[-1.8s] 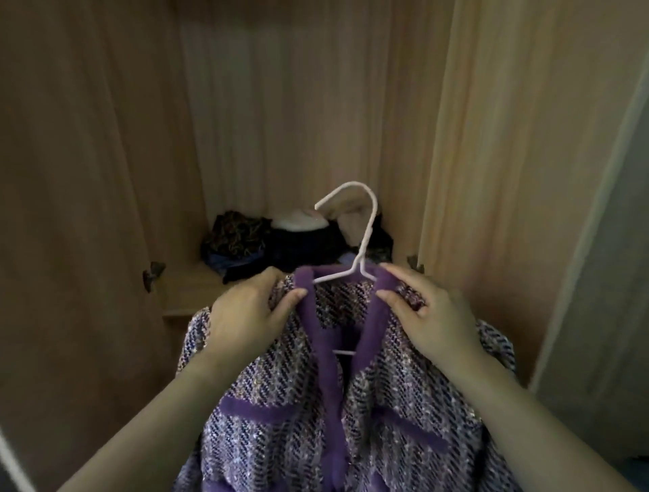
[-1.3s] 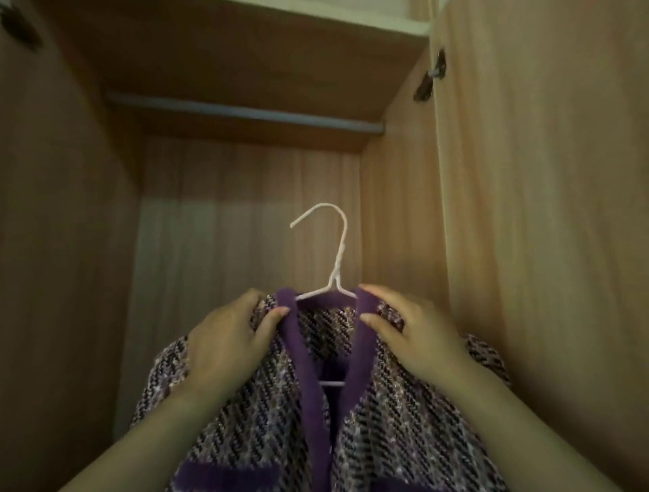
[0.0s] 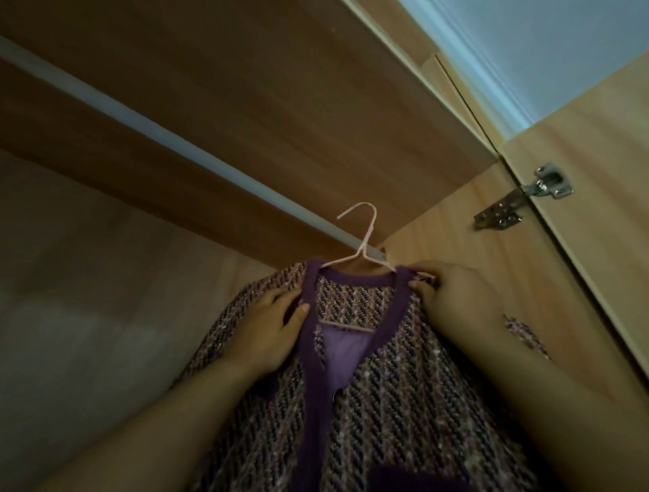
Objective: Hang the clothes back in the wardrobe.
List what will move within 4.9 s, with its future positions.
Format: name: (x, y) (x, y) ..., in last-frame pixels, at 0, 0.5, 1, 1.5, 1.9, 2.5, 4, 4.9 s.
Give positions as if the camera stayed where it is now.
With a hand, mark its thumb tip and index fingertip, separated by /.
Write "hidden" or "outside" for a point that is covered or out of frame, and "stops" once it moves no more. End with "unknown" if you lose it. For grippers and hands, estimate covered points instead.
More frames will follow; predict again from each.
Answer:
purple tweed jacket on white hanger: (345, 416) (354, 441) outside stops
left hand: (305, 301)/(301, 283) (316, 384)/(308, 355) outside unknown
right hand: (410, 276)/(402, 266) (392, 297)/(387, 294) outside/(393, 488) unknown

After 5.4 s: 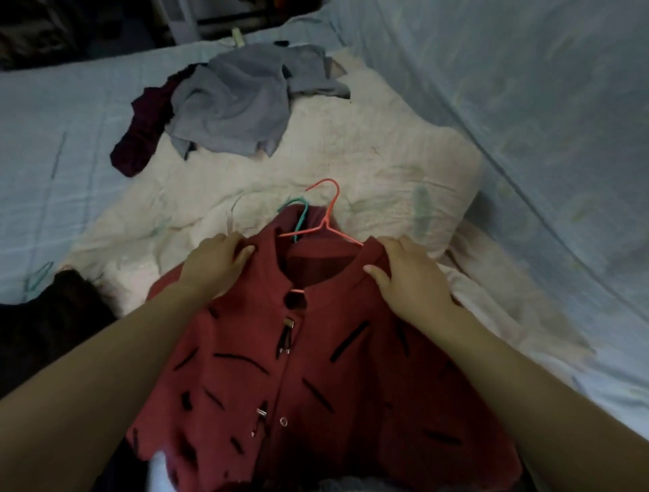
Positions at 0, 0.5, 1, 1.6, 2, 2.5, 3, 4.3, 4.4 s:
red patterned cardigan on orange hanger: (304, 375) (289, 428) outside outside outside hidden hidden hidden hidden
left hand: (250, 245)/(242, 247) (112, 416)/(118, 404) unknown
right hand: (368, 266)/(381, 241) (279, 339)/(276, 320) outside unknown

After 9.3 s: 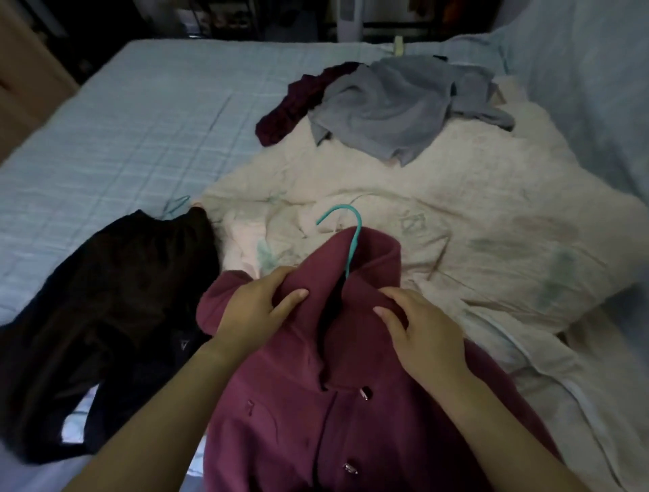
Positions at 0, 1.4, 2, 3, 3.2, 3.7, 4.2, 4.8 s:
plum coat on teal hanger: (345, 406) outside outside hidden hidden hidden hidden hidden
left hand: (305, 291)/(299, 272) outside unknown
right hand: (376, 308)/(378, 291) outside outside unknown

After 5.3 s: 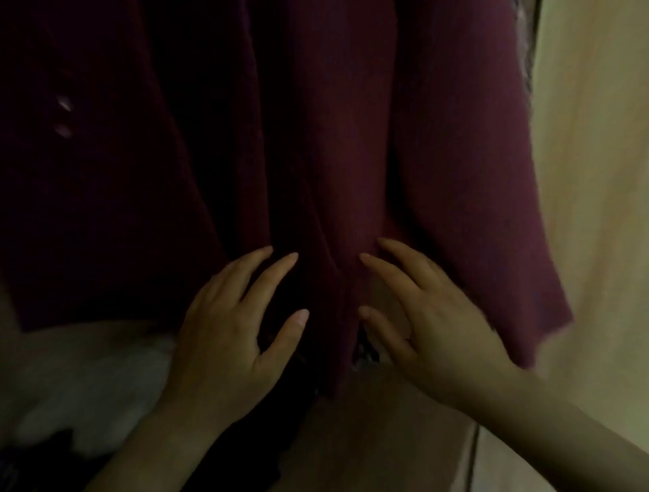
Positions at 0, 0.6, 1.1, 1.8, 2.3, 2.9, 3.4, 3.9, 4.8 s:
left hand: (306, 305)/(298, 250) outside unknown
right hand: (361, 308)/(363, 254) outside unknown

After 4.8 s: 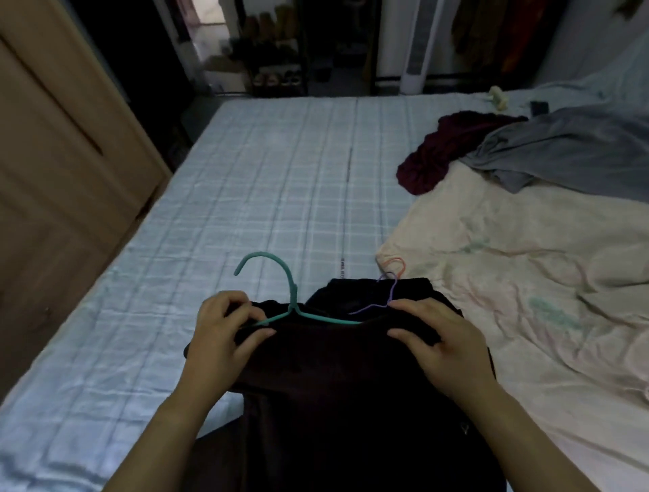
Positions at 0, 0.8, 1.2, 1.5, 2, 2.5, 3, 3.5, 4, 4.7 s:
dark brown trousers on teal hanger: (340, 406) outside outside hidden hidden hidden hidden hidden hidden hidden

